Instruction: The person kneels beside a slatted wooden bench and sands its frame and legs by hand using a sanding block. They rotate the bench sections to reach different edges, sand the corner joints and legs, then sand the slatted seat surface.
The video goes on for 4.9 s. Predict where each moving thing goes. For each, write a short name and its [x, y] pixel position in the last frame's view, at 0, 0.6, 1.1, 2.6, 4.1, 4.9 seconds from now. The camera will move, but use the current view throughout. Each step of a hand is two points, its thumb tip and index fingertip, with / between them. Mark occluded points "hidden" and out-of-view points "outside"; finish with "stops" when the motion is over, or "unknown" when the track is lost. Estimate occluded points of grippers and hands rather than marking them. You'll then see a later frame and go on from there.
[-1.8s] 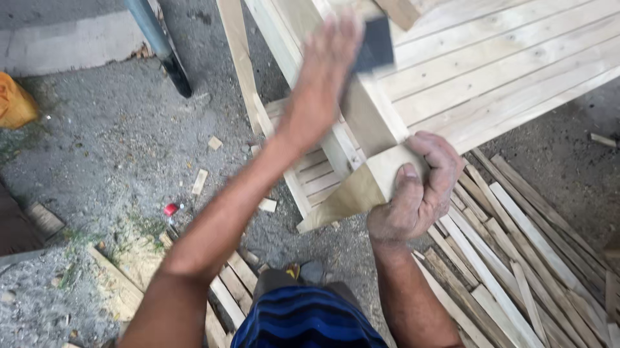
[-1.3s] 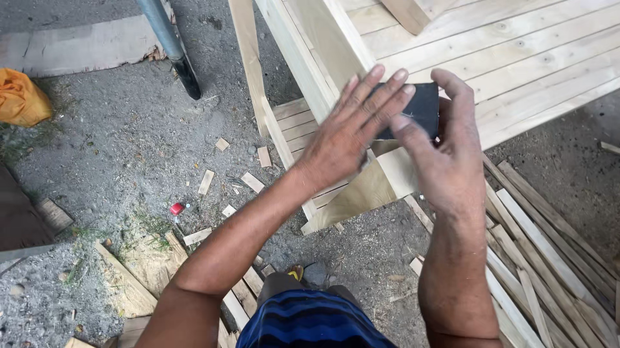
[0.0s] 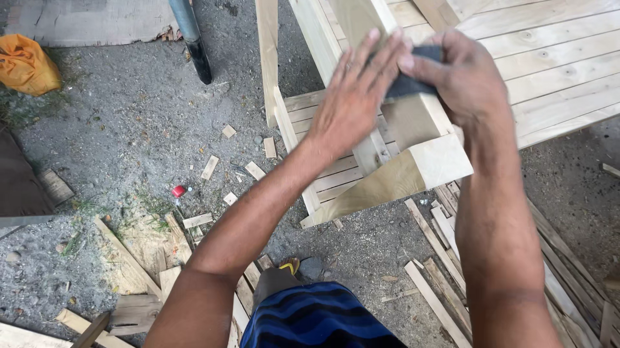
dark gray sandpaper piece: [412, 76] [405, 47] [431, 92] [385, 72] [383, 89] [375, 61]
left hand: [368, 90]/[400, 40] [368, 68]/[393, 17] [389, 108]/[417, 60] [375, 86]/[389, 49] [378, 83]/[384, 97] [368, 51]/[376, 56]
right hand: [400, 56]/[411, 48] [398, 37]/[400, 30] [418, 73]/[415, 70] [406, 78]/[383, 81] [404, 70]/[386, 79] [393, 42]/[375, 49]

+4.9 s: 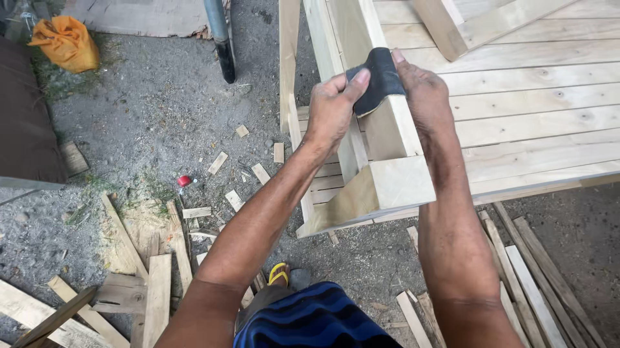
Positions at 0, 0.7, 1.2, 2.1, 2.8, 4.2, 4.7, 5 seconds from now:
dark gray sandpaper piece: [378, 79] [369, 51] [367, 31] [469, 146] [387, 178] [482, 164] [373, 182] hidden
left hand: [368, 67]/[378, 74] [359, 39]/[366, 55] [355, 14]/[348, 46] [460, 164]/[440, 159] [373, 206]/[355, 201] [340, 169]/[319, 152] [344, 169]/[305, 141] [343, 173]/[315, 140]
right hand: [398, 63]/[381, 68] [390, 36]/[377, 45] [379, 24]/[368, 35] [485, 120]/[473, 127] [403, 148]/[399, 142] [449, 145]/[463, 147] [364, 183]/[374, 165] [363, 196]/[396, 162]

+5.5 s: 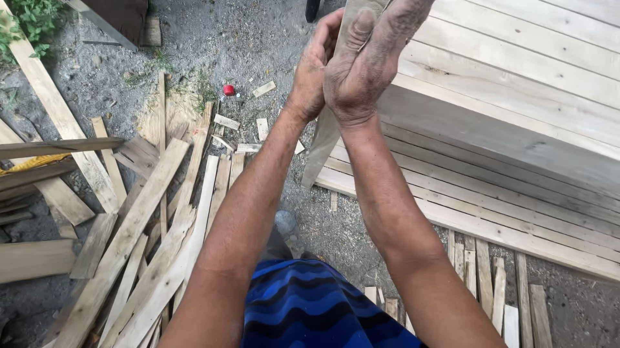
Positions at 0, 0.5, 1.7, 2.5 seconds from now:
left hand: [357, 48]/[349, 9] [358, 52]/[349, 7] [343, 52]/[333, 17] [353, 132]/[349, 107]

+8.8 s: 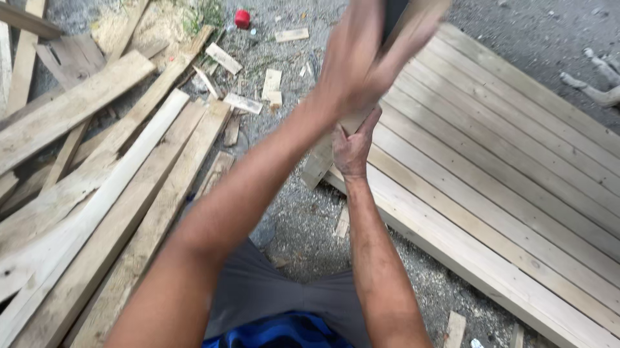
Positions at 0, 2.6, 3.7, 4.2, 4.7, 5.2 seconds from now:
dark gray sandpaper piece: [392, 17] [337, 150] [454, 7] outside outside [438, 11]
left hand: [400, 64]/outside [355, 47]/[358, 36] [358, 19]/[361, 37] [359, 22]/[359, 38] [364, 19]/[362, 36] [366, 19]/[361, 34]
right hand: [330, 115]/[368, 92] [327, 140]/[360, 130] [425, 57]/[425, 25] [430, 23]/[412, 16] outside [434, 21]/outside

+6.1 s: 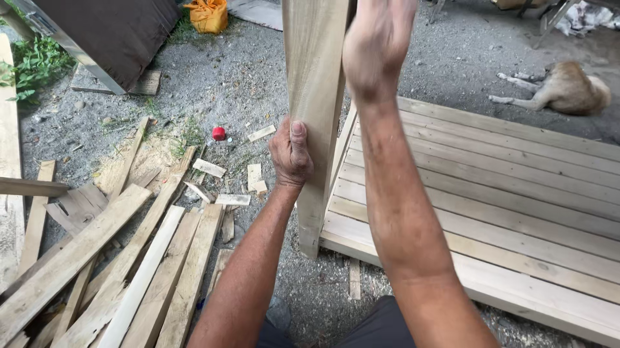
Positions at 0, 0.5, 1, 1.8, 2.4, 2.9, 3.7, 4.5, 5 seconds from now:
dark gray sandpaper piece: [347, 119] [348, 121] [337, 175] [335, 169] [341, 130] [347, 89] [340, 171] [327, 229] [327, 227]
left hand: [296, 124]/[304, 124] [297, 121]/[304, 128] [299, 120]/[305, 131] [291, 123]/[299, 133] [284, 124]/[290, 139] [291, 124]/[298, 134] [293, 123]/[299, 133] [293, 156]/[295, 149] unknown
right hand: [368, 47]/[359, 32] [349, 137]/[336, 124] [338, 166]/[336, 154] [336, 160]/[323, 158] unknown

